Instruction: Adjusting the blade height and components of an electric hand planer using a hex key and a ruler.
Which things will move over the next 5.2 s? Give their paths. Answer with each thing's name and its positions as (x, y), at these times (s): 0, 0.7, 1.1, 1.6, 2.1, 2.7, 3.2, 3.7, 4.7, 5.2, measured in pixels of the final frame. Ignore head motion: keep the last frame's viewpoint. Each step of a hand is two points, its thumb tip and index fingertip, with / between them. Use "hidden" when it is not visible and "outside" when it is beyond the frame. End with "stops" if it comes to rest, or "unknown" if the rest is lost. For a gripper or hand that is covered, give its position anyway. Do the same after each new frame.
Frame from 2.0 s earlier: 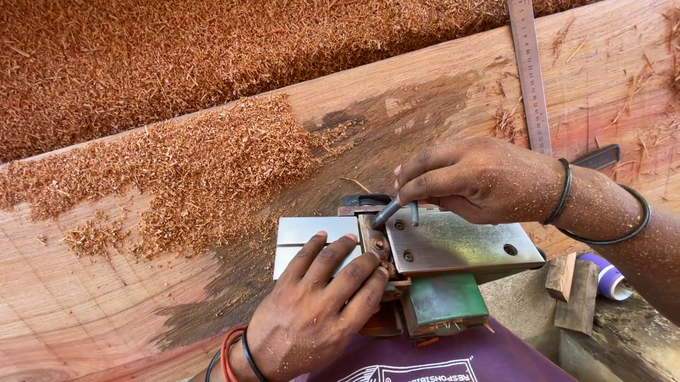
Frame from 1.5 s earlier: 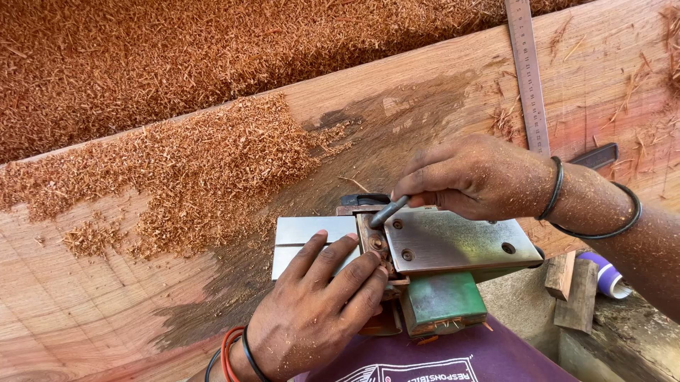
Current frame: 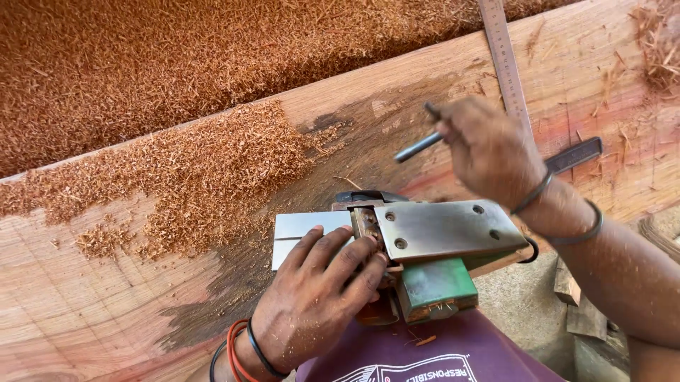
T-handle hex socket wrench: (423, 143) (462, 142) stops
steel try square ruler with black handle: (511, 87) (509, 85) (567, 94) (409, 177) (388, 178) (382, 182) stops
green electric hand planer: (404, 250) (415, 260) (412, 250) (402, 247) stops
left hand: (367, 295)/(379, 255) (381, 297)/(372, 259) (378, 283)/(372, 254) (371, 277)/(365, 248) stops
right hand: (439, 128)/(435, 121) (510, 130)/(530, 121) (549, 133)/(546, 106) (450, 175)/(441, 151) (431, 177)/(424, 155) stops

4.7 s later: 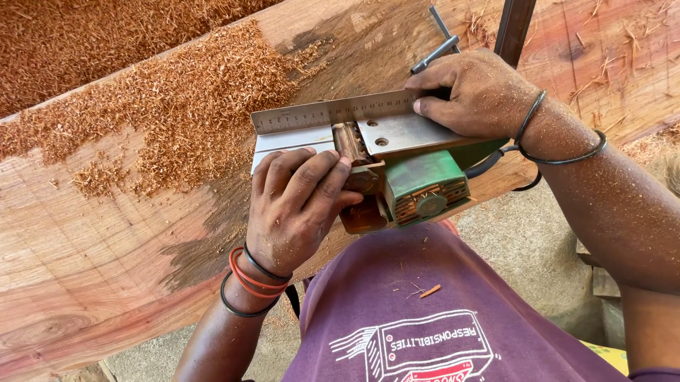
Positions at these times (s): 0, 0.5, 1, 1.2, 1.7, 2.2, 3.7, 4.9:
left hand: (357, 198)/(347, 161) (356, 198)/(346, 161) (355, 198)/(347, 161) (355, 197)/(346, 162) (355, 198)/(347, 161) (354, 197)/(346, 162) (355, 198)/(341, 181) (355, 197)/(341, 187)

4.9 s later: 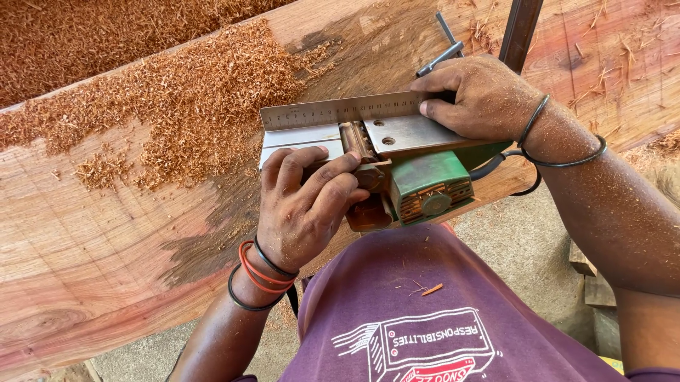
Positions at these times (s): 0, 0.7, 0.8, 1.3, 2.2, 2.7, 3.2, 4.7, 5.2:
steel try square ruler with black handle: (373, 107) (374, 108) (375, 108) (376, 108) (375, 108) (376, 108) (375, 109) (377, 125) (380, 126)
left hand: (362, 192)/(350, 182) (364, 194)/(351, 184) (364, 194)/(351, 185) (363, 196)/(351, 187) (365, 197)/(351, 188) (365, 196)/(351, 188) (365, 197)/(352, 182) (362, 197)/(349, 169) (361, 194)/(348, 167)
right hand: (426, 109)/(417, 91) (427, 110)/(419, 91) (427, 111)/(420, 91) (428, 111)/(420, 91) (427, 111)/(421, 92) (428, 111)/(419, 92) (427, 112)/(419, 92) (447, 127)/(433, 104) (446, 131)/(431, 109)

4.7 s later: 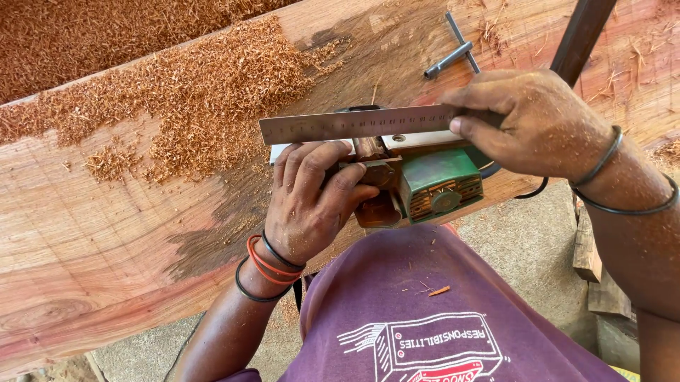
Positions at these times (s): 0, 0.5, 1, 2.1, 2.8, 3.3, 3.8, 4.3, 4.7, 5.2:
steel try square ruler with black handle: (389, 121) (393, 122) (392, 123) (393, 124) (392, 124) (392, 125) (393, 124) (394, 124) (394, 125) (502, 7)
left hand: (373, 194)/(361, 165) (372, 191)/(360, 163) (372, 191)/(361, 163) (374, 190)/(362, 163) (373, 191)/(363, 160) (373, 193)/(366, 155) (373, 193)/(369, 153) (374, 192)/(367, 154) (375, 193)/(366, 155) (370, 203)/(376, 142)
right hand: (461, 125)/(447, 100) (460, 128)/(445, 106) (462, 131)/(447, 108) (458, 131)/(447, 109) (458, 132)/(449, 109) (457, 131)/(445, 110) (458, 132)/(449, 109) (459, 133)/(449, 109) (460, 132)/(451, 112) (519, 43)/(518, 30)

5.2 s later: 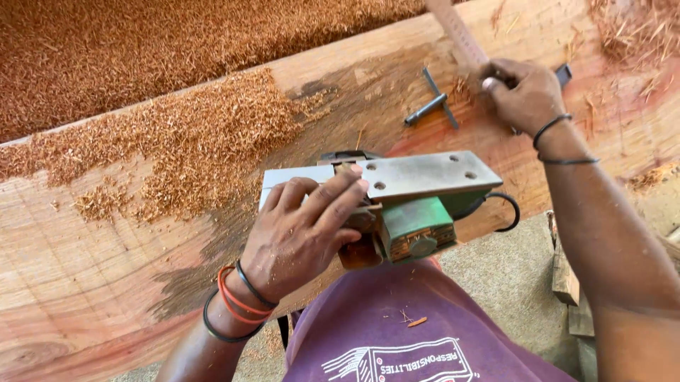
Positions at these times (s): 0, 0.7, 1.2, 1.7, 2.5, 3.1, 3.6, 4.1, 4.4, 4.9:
T-handle hex socket wrench: (432, 104) (404, 85) (350, 126) (347, 127) (353, 135) (350, 126) (350, 125) (353, 130) stops
steel try square ruler with black handle: (472, 53) (442, 27) stops
green electric hand planer: (382, 202) (387, 189) (387, 193) (388, 193) (388, 195) (388, 195) stops
left hand: (356, 235)/(361, 180) (359, 233)/(364, 190) (355, 231)/(363, 199) (355, 234)/(367, 199) (357, 236)/(369, 202) (355, 234)/(366, 205) (356, 234)/(367, 201) (335, 230)/(320, 152) (343, 228)/(325, 156) (343, 224)/(325, 154)
right hand: (489, 82)/(487, 70) (429, 100)/(434, 84) (412, 146)/(376, 147) (405, 149)/(372, 147) (406, 182)/(375, 153) (391, 177)/(368, 147) (386, 174)/(367, 149) (387, 175)/(368, 154) (387, 188)/(367, 153) (387, 179)/(364, 151)

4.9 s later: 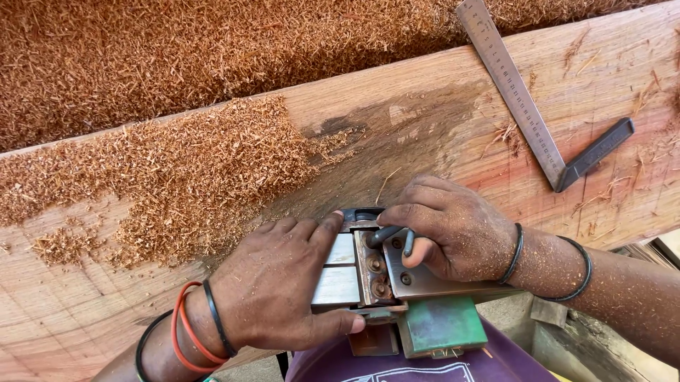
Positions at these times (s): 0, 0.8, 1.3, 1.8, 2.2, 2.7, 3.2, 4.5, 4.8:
T-handle hex socket wrench: (390, 231) (388, 231) (387, 230) (388, 231) (394, 228) (402, 262) (400, 276) (394, 277) (397, 271)
right hand: (408, 260)/(385, 221) (399, 252)/(386, 221) (404, 248)/(386, 220) (407, 246)/(387, 220) (409, 254)/(388, 218) (445, 300)/(409, 253) (445, 317)/(406, 273) (441, 305)/(399, 274) (423, 285)/(394, 262)

